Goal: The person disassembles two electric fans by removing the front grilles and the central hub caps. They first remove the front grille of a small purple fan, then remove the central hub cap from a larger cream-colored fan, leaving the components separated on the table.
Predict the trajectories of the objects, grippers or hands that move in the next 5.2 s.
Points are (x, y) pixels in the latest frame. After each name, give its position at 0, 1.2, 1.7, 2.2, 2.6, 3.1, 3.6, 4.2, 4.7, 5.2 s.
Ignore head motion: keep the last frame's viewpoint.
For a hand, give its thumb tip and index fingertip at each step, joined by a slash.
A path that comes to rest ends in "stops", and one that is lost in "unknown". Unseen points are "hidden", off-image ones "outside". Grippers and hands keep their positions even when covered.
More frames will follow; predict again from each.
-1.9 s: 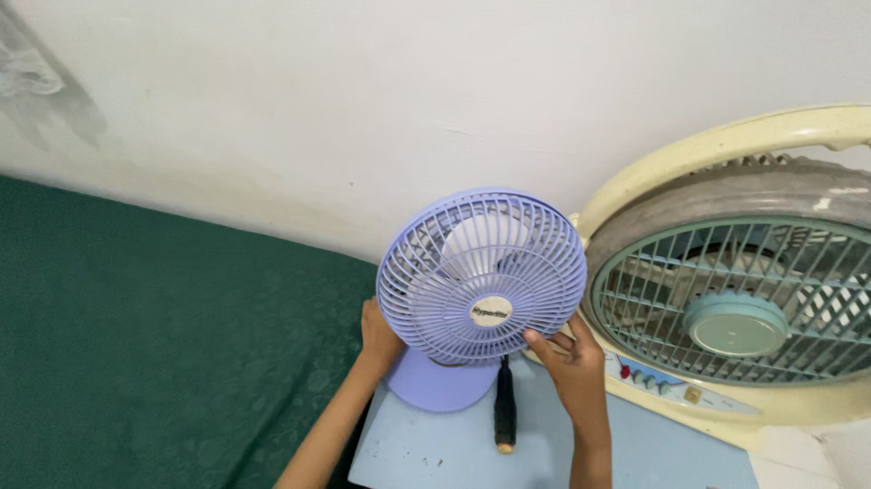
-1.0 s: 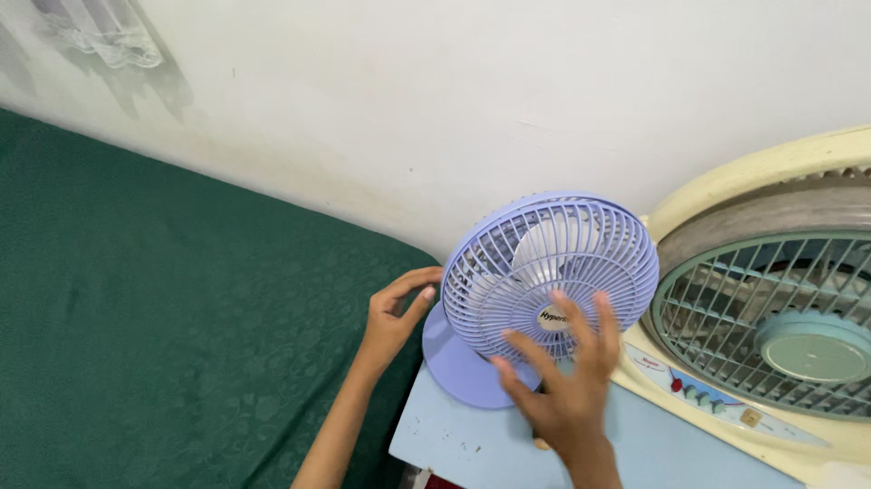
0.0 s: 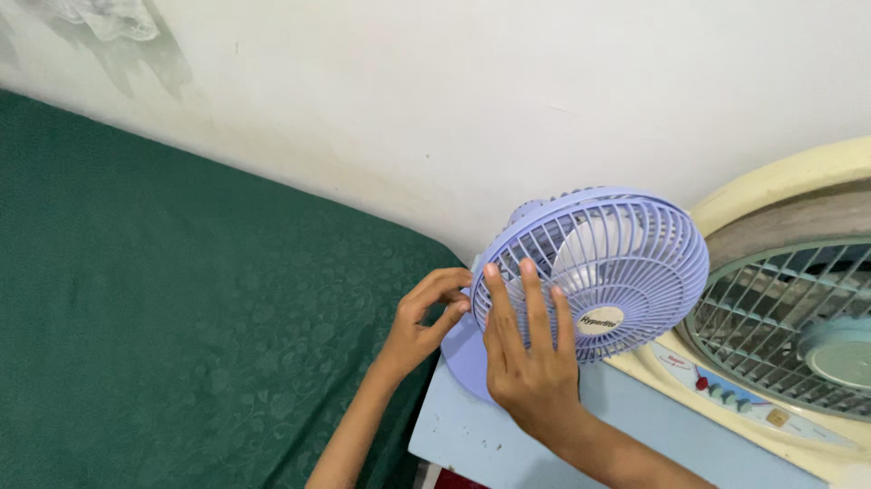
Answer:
purple front fan grille: (592, 280) (585, 281) (586, 280) (578, 274) (581, 272) (570, 304) (548, 350) (548, 403) (541, 396) (541, 423)
left hand: (469, 307)/(472, 284) (468, 309)/(466, 289) (471, 309)/(470, 292) (460, 300)/(473, 273) (465, 314)/(469, 271) (463, 303)/(461, 266) (467, 318)/(460, 274) (492, 439)/(490, 391) (475, 396)/(484, 404) (444, 361)/(468, 388)
right hand: (492, 318)/(499, 309) (488, 321)/(490, 305) (492, 322)/(495, 311) (482, 339)/(488, 328) (495, 334)/(493, 317) (519, 311)/(525, 302) (533, 346)/(538, 338) (603, 394)/(618, 390) (608, 376)/(635, 343) (660, 398)/(650, 369)

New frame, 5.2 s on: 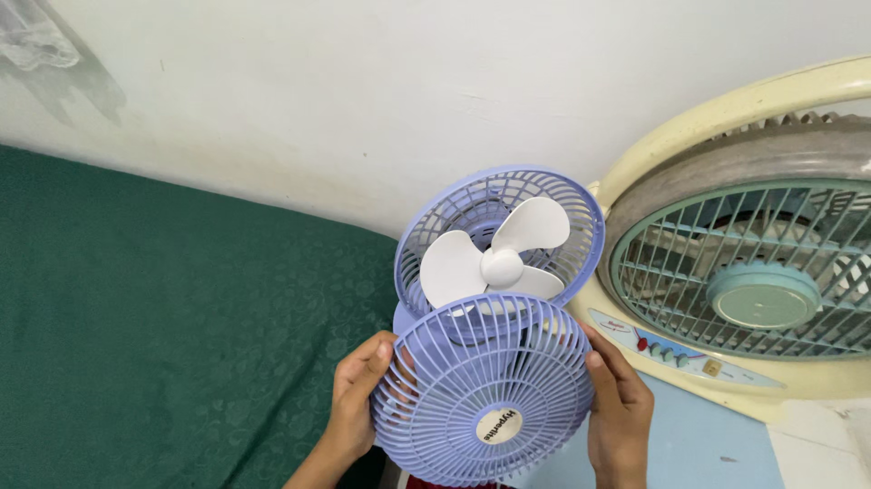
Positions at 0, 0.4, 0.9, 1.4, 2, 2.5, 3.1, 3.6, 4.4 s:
purple front fan grille: (483, 391) (429, 389) (280, 384) (218, 331) (218, 321) (520, 259) stops
left hand: (380, 344)/(408, 367) (325, 343)/(346, 369) (189, 365)/(212, 379) (168, 326)/(164, 304) (198, 339)/(187, 306) (200, 354)/(189, 321) (488, 392)/(499, 382) (604, 394)/(599, 353) (600, 391)/(606, 359)
right hand: (594, 353)/(586, 327) (524, 350)/(519, 323) (388, 342)/(394, 308) (321, 295)/(331, 275) (318, 293)/(324, 272) (299, 361)/(296, 336) (652, 403)/(650, 380) (664, 401)/(701, 377) (622, 413)/(649, 379)

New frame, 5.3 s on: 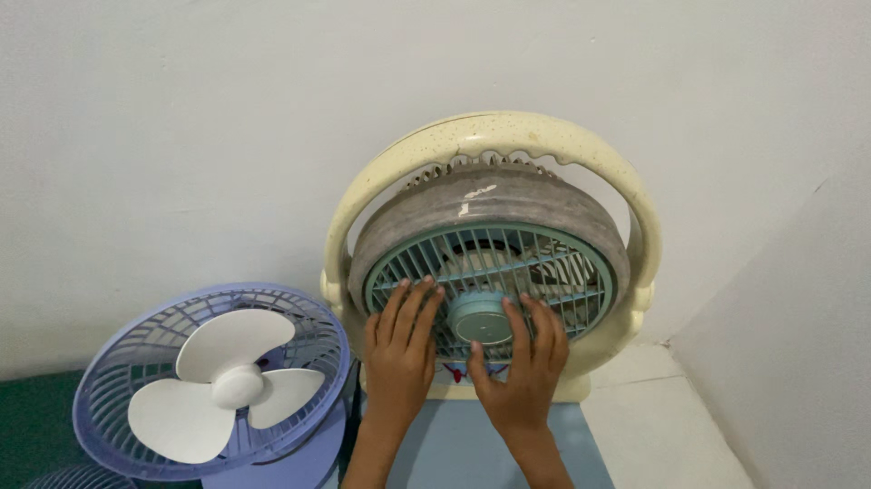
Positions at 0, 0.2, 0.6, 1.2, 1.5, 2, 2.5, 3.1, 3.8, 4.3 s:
teal round fan grille: (487, 292) (487, 292) (485, 287) (490, 279) (491, 279) (489, 284) (486, 284) (485, 281) (483, 276) (476, 278)
left hand: (427, 328)/(437, 288) (427, 329)/(436, 287) (428, 317)/(437, 278) (422, 323)/(440, 287) (446, 330)/(436, 299) (429, 344)/(413, 316) (450, 283)/(475, 249) (421, 294)/(418, 268) (429, 311)/(405, 293) (435, 338)/(421, 327)
right hand: (479, 342)/(511, 303) (462, 334)/(504, 295) (459, 339)/(489, 292) (477, 331)/(484, 288) (495, 328)/(470, 289) (487, 349)/(493, 304) (493, 357)/(539, 319) (532, 325)/(568, 292) (583, 306)/(612, 284) (565, 276)/(583, 246)

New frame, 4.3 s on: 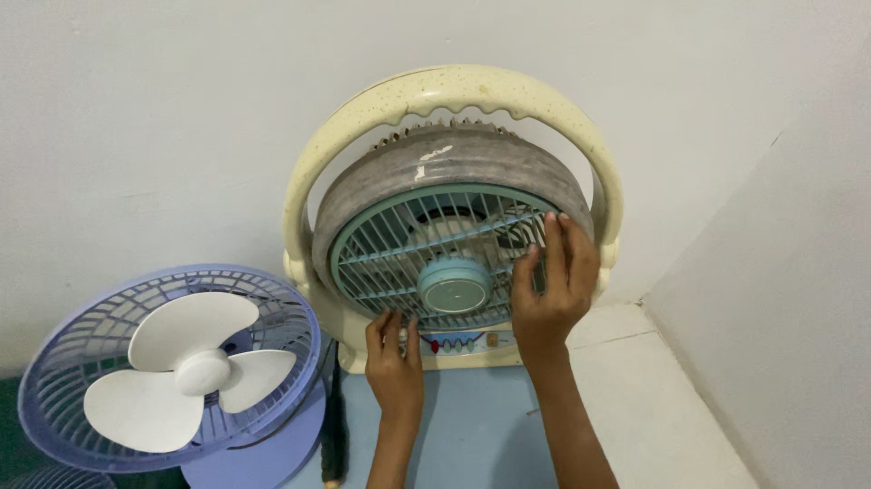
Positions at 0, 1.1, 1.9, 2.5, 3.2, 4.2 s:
left hand: (413, 321)/(398, 311) (403, 237)/(445, 209) (356, 295)/(352, 260) (366, 292)/(353, 269) (406, 253)/(428, 224) (391, 341)/(389, 311)
right hand: (536, 248)/(552, 217) (524, 271)/(540, 250) (463, 242)/(454, 220) (527, 293)/(555, 262) (542, 277)/(546, 257) (414, 299)/(478, 268)

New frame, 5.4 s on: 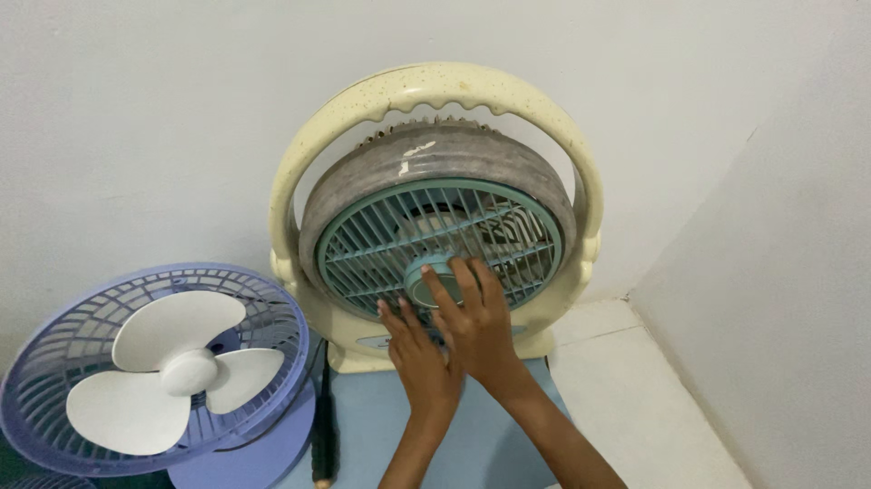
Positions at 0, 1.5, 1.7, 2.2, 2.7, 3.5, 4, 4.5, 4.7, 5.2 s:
left hand: (452, 333)/(401, 302) (369, 271)/(403, 230) (365, 276)/(389, 234) (356, 278)/(379, 240) (389, 268)/(467, 242) (378, 273)/(404, 241) (381, 280)/(384, 251) (397, 295)/(375, 273) (416, 316)/(373, 277) (432, 304)/(478, 269)
right hand: (436, 309)/(428, 269) (443, 304)/(419, 278) (446, 310)/(413, 281) (411, 325)/(491, 289) (412, 315)/(473, 285) (429, 316)/(456, 275) (454, 308)/(436, 269) (472, 305)/(419, 273) (472, 305)/(426, 271) (525, 288)/(529, 253)

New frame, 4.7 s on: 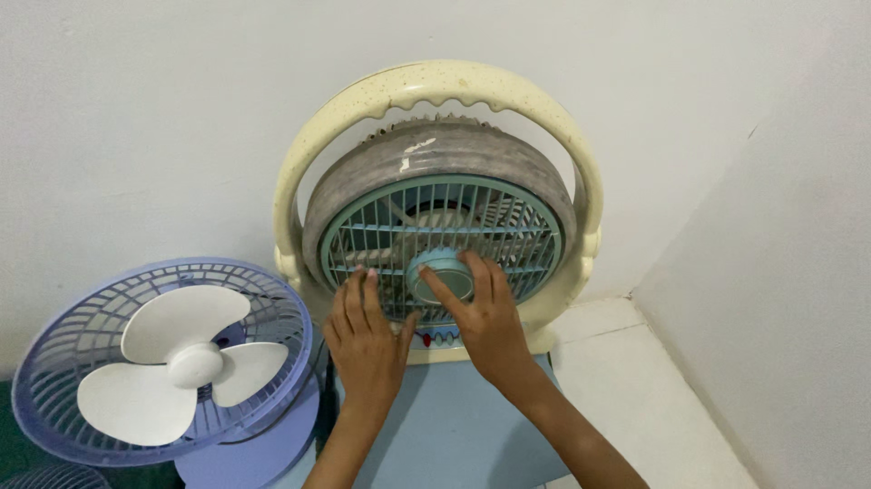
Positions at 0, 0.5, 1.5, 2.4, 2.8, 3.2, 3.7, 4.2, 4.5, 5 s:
teal central hub cap: (440, 278) (438, 271) (448, 276) (447, 278) (440, 290) (434, 301) (438, 291) stops
left hand: (413, 313)/(370, 274) (430, 301)/(476, 265) (432, 290)/(468, 260) (446, 321)/(459, 261) (461, 304)/(511, 271) (431, 277)/(498, 260) (423, 255)/(473, 232) (392, 270)/(417, 244) (381, 274)/(407, 242) (381, 274)/(405, 238)
right hand: (470, 301)/(424, 268) (524, 284)/(527, 250) (499, 250)/(511, 224) (451, 302)/(500, 265) (419, 321)/(484, 279) (403, 308)/(460, 280) (414, 310)/(442, 272) (446, 309)/(415, 280) (438, 313)/(407, 286) (418, 316)/(440, 273)

